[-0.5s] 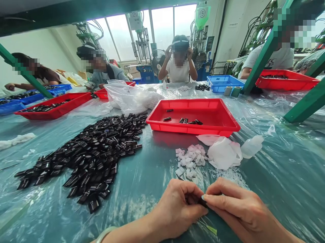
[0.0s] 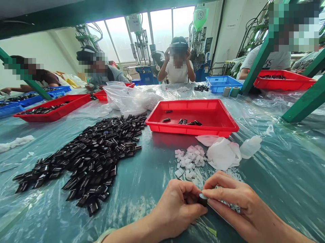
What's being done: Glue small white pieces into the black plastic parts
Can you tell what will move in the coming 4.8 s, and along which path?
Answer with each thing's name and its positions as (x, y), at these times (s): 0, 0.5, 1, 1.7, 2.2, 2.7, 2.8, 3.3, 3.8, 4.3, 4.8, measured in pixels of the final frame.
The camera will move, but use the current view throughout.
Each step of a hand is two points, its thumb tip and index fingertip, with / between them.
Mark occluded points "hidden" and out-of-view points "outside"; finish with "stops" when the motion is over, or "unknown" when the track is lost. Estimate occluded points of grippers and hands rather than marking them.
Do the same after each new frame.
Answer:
black plastic part: (202, 201) (201, 196) (205, 202) (205, 201) (203, 200) (194, 189) (194, 187) (197, 190) (198, 185) (202, 187) (202, 186)
small white piece: (203, 196) (199, 182) (205, 193) (205, 196) (204, 195) (194, 177) hidden hidden hidden hidden hidden
left hand: (209, 210)/(204, 206) (208, 187)/(201, 200) (212, 207)/(208, 206) (208, 209)/(209, 212) (207, 207)/(207, 210) (201, 187)/(197, 173) (201, 184)/(197, 175) (200, 181)/(196, 177) (197, 177)/(194, 168) (200, 181)/(197, 179) (201, 182)/(196, 178)
right hand: (212, 194)/(202, 198) (208, 171)/(205, 179) (209, 189)/(207, 198) (210, 196)/(202, 201) (211, 197)/(203, 201) (217, 178)/(211, 180) (217, 174)/(213, 179) (213, 173)/(211, 180) (211, 189)/(216, 197) (216, 190)/(215, 194) (218, 191)/(214, 193)

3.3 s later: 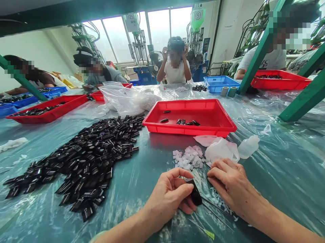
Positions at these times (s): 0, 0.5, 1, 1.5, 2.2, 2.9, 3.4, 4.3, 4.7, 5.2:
black plastic part: (194, 193) (195, 188) (200, 190) (199, 189) (199, 187) (182, 118) hidden hidden hidden hidden
black plastic part: hidden hidden hidden hidden hidden hidden hidden (172, 166) (197, 180) (196, 187)
left hand: (197, 183)/(194, 179) (194, 180)/(192, 169) (198, 184)/(195, 181) (198, 185)/(194, 181) (200, 185)/(195, 184) (183, 110)/(181, 111) (150, 146)/(149, 145) (174, 167)/(178, 170) (193, 166)/(203, 181) (206, 196)/(200, 195)
right hand: (211, 175)/(209, 182) (209, 192)/(214, 200) (214, 193)/(213, 197) (216, 194)/(212, 196) (209, 185)/(201, 182) (208, 196)/(201, 196) (209, 198)/(203, 203) (207, 194)/(202, 192) (206, 198)/(200, 187) (207, 195)/(202, 190)

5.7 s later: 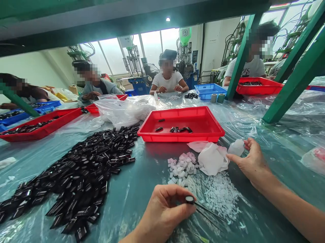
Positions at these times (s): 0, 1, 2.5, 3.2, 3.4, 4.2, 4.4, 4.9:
black plastic part: (189, 200) (202, 217) (205, 223) (203, 221) (204, 222) (205, 224) (204, 223) (206, 226)
translucent glue bottle: (237, 148) (214, 191) (216, 195) stops
left hand: (199, 206)/(197, 202) (212, 231)/(205, 226) (214, 235)/(209, 240) (210, 236)/(208, 238) (210, 236)/(210, 238) (211, 240)/outside (211, 239)/outside outside
right hand: (226, 150)/(242, 137) (221, 183)/(203, 183) (224, 194)/(202, 190) (219, 187)/(205, 192) (222, 190)/(204, 192) (222, 184)/(203, 191) (220, 189)/(204, 192) (218, 190)/(203, 189)

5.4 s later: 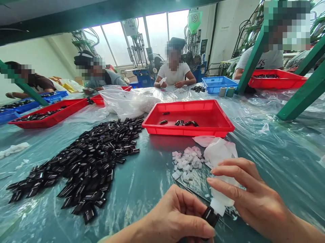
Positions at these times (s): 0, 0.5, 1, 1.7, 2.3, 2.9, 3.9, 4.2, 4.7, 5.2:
black plastic part: (210, 217) (211, 217) (208, 215) (198, 195) (202, 202) (204, 207) (202, 206) (201, 207) stops
translucent glue bottle: (223, 191) (222, 189) (224, 185) (238, 161) (247, 146) stops
left hand: (217, 235)/(215, 236) (219, 234)/(213, 235) (218, 233)/(214, 226) (210, 207)/(206, 203) (210, 214)/(208, 209) (207, 219)/(209, 213) (205, 219)/(206, 218) (206, 219)/(209, 218) (204, 218)/(209, 219) (205, 216)/(206, 221)
right hand: (231, 181)/(212, 185) (230, 180)/(211, 182) (231, 174)/(213, 172) unknown

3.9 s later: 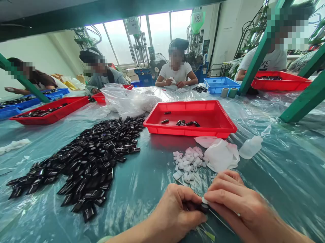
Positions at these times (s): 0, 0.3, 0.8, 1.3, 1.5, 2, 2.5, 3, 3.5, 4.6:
left hand: (206, 220)/(207, 219) (207, 220)/(210, 219) (205, 219)/(210, 220) (206, 218)/(207, 222) (207, 216)/(207, 216) (207, 217)/(206, 217) (209, 224)/(207, 222) (208, 222)/(204, 223) (207, 224)/(202, 224) (208, 221)/(206, 224)
right hand: (213, 198)/(207, 207) (213, 204)/(206, 213) (214, 210)/(204, 217) (213, 208)/(205, 217) (215, 186)/(209, 191) (213, 191)/(212, 203) (207, 204)/(207, 213) (209, 204)/(202, 211) (208, 204)/(209, 212) (211, 205)/(206, 213)

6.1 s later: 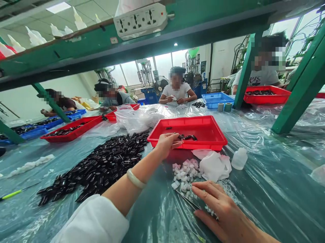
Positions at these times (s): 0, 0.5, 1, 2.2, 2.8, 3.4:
black plastic part: hidden hidden (133, 162) (190, 208) (187, 209) (186, 211)
metal tweezers: (190, 202) (190, 202) (190, 202) (212, 216) (209, 219) (208, 221)
left hand: (180, 132)/(181, 135) (149, 158)/(149, 159) (139, 161)/(139, 161) (194, 193)/(194, 198) (193, 195)/(193, 202) (193, 196)/(191, 203)
right hand: (201, 206)/(190, 190) (200, 208)/(191, 199) (201, 206)/(192, 200) (195, 218)/(195, 225) (197, 220)/(195, 224) (199, 223)/(198, 231)

